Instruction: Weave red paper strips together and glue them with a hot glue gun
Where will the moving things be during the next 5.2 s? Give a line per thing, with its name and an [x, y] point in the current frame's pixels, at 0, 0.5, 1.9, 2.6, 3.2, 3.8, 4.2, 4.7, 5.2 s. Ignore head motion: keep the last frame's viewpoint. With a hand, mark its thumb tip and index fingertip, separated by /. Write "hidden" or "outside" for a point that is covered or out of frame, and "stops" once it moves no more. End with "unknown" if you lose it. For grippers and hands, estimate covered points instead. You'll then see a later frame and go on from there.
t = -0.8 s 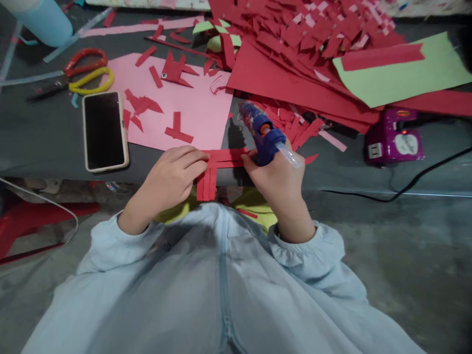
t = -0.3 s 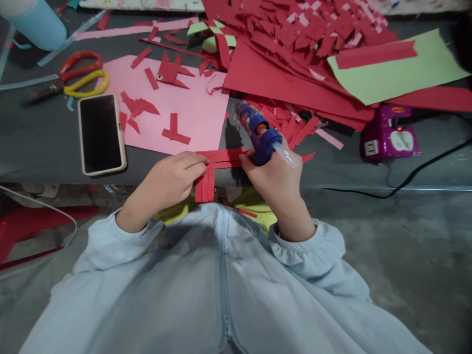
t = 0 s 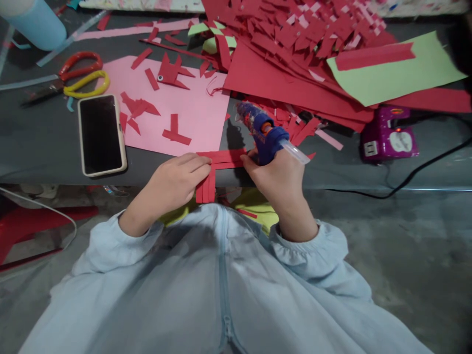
blue hot glue gun: [266, 134] [291, 127] [266, 135] [276, 134] [279, 132] [268, 131] [268, 132] [265, 132] [261, 133]
left hand: [194, 177]/[209, 173] [205, 174]/[216, 158] [214, 172]/[222, 158] [213, 173]/[223, 159] [213, 173]/[223, 158] [213, 175]/[222, 158] [210, 179]/[219, 162] [204, 179]/[212, 164] [208, 173]/[221, 159]
right hand: [243, 158]/[253, 154] [254, 154]/[268, 156] [248, 154]/[258, 142] [255, 150]/[262, 146] [252, 152]/[264, 153] [238, 151]/[257, 149] [239, 154]/[255, 154] [240, 157]/[257, 151] [239, 157]/[254, 148]

